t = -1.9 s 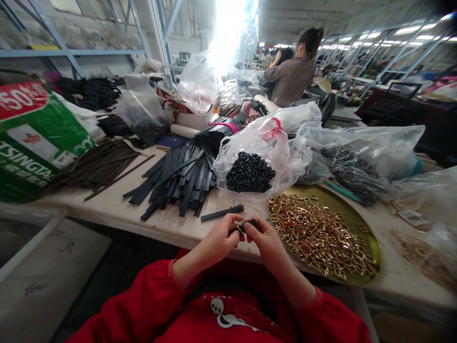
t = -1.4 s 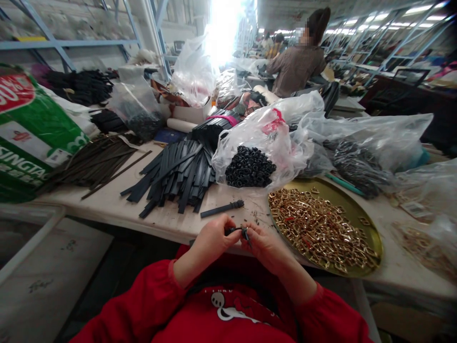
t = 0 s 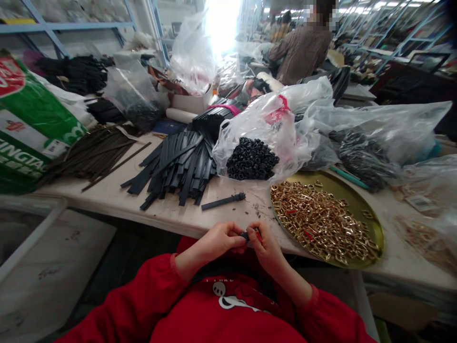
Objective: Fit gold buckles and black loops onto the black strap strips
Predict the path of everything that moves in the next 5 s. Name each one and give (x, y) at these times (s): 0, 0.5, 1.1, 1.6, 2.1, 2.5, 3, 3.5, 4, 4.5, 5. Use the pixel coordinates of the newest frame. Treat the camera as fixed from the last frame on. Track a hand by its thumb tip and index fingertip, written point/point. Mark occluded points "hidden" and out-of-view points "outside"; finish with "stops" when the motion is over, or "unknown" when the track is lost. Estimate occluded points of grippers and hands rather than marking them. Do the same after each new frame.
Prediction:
black strap strip with gold buckle: (244, 236) (243, 234) (245, 233) (247, 233) (245, 237) (233, 241) (233, 231) (233, 234) (230, 231) (229, 236) (241, 194)
left hand: (246, 243)/(245, 239) (245, 234)/(243, 237) (245, 237)/(242, 248) (247, 238)/(244, 248) (250, 242)/(246, 252) (248, 226)/(242, 236) (253, 233)/(248, 239) (249, 233)/(249, 246) (251, 238)/(248, 250) (247, 231)/(247, 240) (188, 198)/(181, 195)
right hand: (249, 231)/(249, 234) (247, 229)/(246, 232) (251, 228)/(249, 230) (253, 229)/(251, 231) (251, 236)/(249, 236) (254, 221)/(252, 231) (258, 221)/(255, 227) (253, 225)/(251, 233) (253, 224)/(251, 230) (249, 221)/(248, 229) (252, 202)/(255, 197)

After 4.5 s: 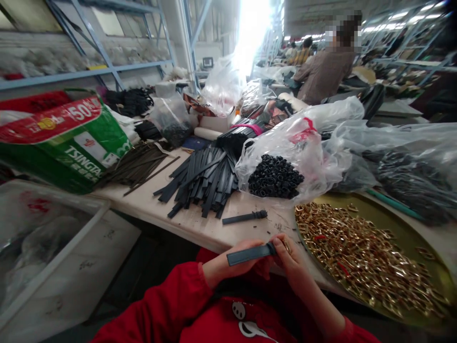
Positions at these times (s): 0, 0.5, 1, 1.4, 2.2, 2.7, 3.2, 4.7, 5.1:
black strap strip with gold buckle: (253, 253) (265, 211) (252, 216) (258, 215) stops
black strap strip: hidden (205, 191) (216, 190) (238, 195) (265, 242) (275, 265) (275, 230) (273, 232) (274, 238)
small black loop: hidden hidden hidden (262, 190) (274, 239) hidden hidden hidden hidden
left hand: (273, 251)/(271, 261) (212, 209)/(205, 206) (216, 207)/(219, 200) (242, 215)/(255, 206) (268, 246)/(264, 258) (272, 277)/(279, 272) (271, 237)/(273, 244) (269, 236)/(269, 244) (274, 243)/(273, 248)
right hand: (274, 241)/(272, 248) (276, 220)/(279, 215) (271, 214)/(269, 205) (261, 192)/(260, 186) (281, 241)/(278, 232) (283, 263)/(280, 254) (305, 226)/(304, 223) (285, 229)/(284, 224) (281, 231)/(282, 238)

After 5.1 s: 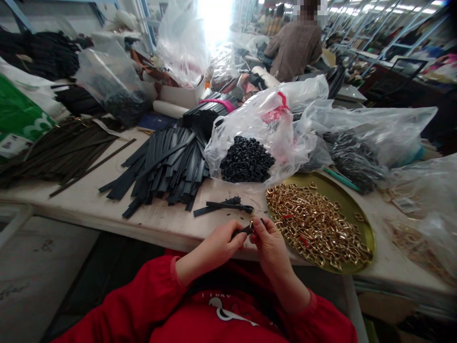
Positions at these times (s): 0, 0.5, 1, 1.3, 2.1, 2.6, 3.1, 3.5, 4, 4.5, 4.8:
black strap strip: (246, 230) (250, 233) (248, 234) (246, 235) (247, 237) (238, 208) (232, 201) (237, 203) (239, 217) (235, 230) (234, 236)
gold buckle: (252, 226) (247, 234) (240, 235) (240, 233) (241, 240) hidden hidden hidden hidden hidden hidden
small black loop: hidden hidden hidden hidden hidden hidden (247, 177) (242, 202) (241, 218) (240, 230) (239, 237)
left hand: (246, 235)/(246, 240) (247, 239)/(244, 245) (244, 239)/(240, 246) (242, 239)/(239, 245) (247, 248)/(239, 250) (233, 214)/(236, 217) (232, 203)/(232, 212) (234, 208)/(236, 212) (239, 224)/(242, 216) (239, 231)/(232, 224) (240, 239)/(236, 236)
right hand: (253, 222)/(254, 228) (253, 228)/(251, 234) (246, 237)/(249, 235) (246, 239)/(248, 238) (247, 241)/(252, 241) (251, 190)/(247, 190) (246, 178)/(250, 177) (243, 205)/(241, 201) (244, 218)/(244, 214) (241, 230)/(236, 227) (242, 234)/(248, 238)

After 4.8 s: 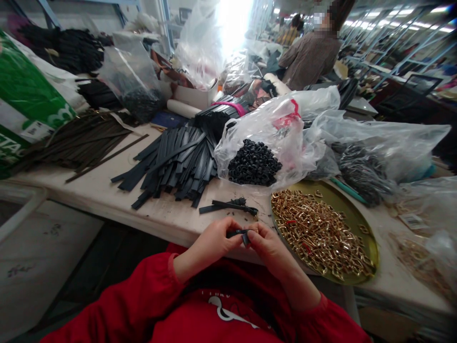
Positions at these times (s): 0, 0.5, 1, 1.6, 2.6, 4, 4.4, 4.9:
black strap strip: (240, 233) (248, 238) (248, 252) (247, 249) (235, 225) (222, 217) (229, 212) (229, 212)
black strap strip: hidden hidden hidden hidden hidden (192, 158) (218, 178) (218, 222)
left hand: (246, 237)/(241, 234) (246, 245)/(244, 241) (237, 256)/(248, 249) (238, 248)/(245, 246) (240, 233)/(234, 244) (194, 169)/(190, 169) (220, 179)/(221, 180) (237, 199)/(234, 202)
right hand: (248, 232)/(253, 237) (248, 240)/(249, 241) (249, 252)/(249, 256) (248, 250)/(250, 255) (245, 222)/(241, 221) (248, 203)/(249, 199) (236, 180)/(237, 183) (241, 196)/(241, 194)

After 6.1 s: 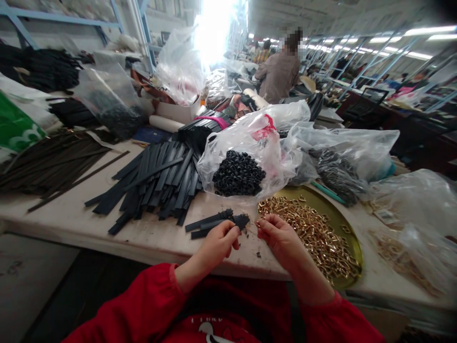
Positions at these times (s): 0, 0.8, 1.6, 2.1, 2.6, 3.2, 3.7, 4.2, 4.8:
black strap strip: (240, 223) (231, 229) (241, 241) (239, 244) (238, 238) (242, 242) (242, 245) (241, 240) (240, 238)
gold buckle: (256, 225) (240, 236) (236, 243) (235, 244) (236, 236) (234, 244) (236, 249) (235, 248) hidden
left hand: (238, 230)/(237, 239) (236, 237)/(236, 241) (238, 249)/(235, 254) (238, 249)/(233, 256) (236, 245)/(231, 250) (238, 249)/(233, 256) (240, 251)/(235, 259) (238, 249)/(231, 254) (237, 242)/(229, 246)
right hand: (260, 220)/(263, 224) (240, 240)/(239, 229) (242, 241)/(241, 249) (243, 247)/(239, 246) (245, 233)/(242, 240) (238, 242)/(242, 244) (239, 249)/(246, 247) (238, 242)/(242, 242) (234, 241)/(239, 238)

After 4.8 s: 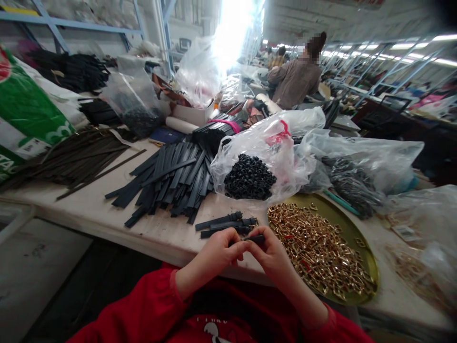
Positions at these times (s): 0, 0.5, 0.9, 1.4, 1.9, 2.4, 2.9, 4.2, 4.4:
black strap strip: (252, 240) (240, 217) (242, 218) (243, 222) (243, 230) (241, 243) (247, 252) (246, 262) (243, 262)
small black loop: hidden hidden (260, 186) (249, 224) (243, 233) (246, 245) (250, 252) (247, 263) (244, 262)
left hand: (250, 244)/(241, 247) (239, 221)/(237, 225) (241, 220)/(238, 224) (245, 228)/(244, 235) (240, 239)/(244, 228) (243, 243)/(237, 242) (247, 258)/(241, 255) (248, 269)/(240, 280) (246, 266)/(243, 277)
right hand: (246, 243)/(250, 240) (260, 189)/(260, 187) (261, 189)/(260, 188) (252, 223)/(247, 218) (252, 230)/(245, 231) (248, 244)/(243, 243) (253, 244)/(255, 253) (251, 259)/(251, 260) (249, 259)/(248, 260)

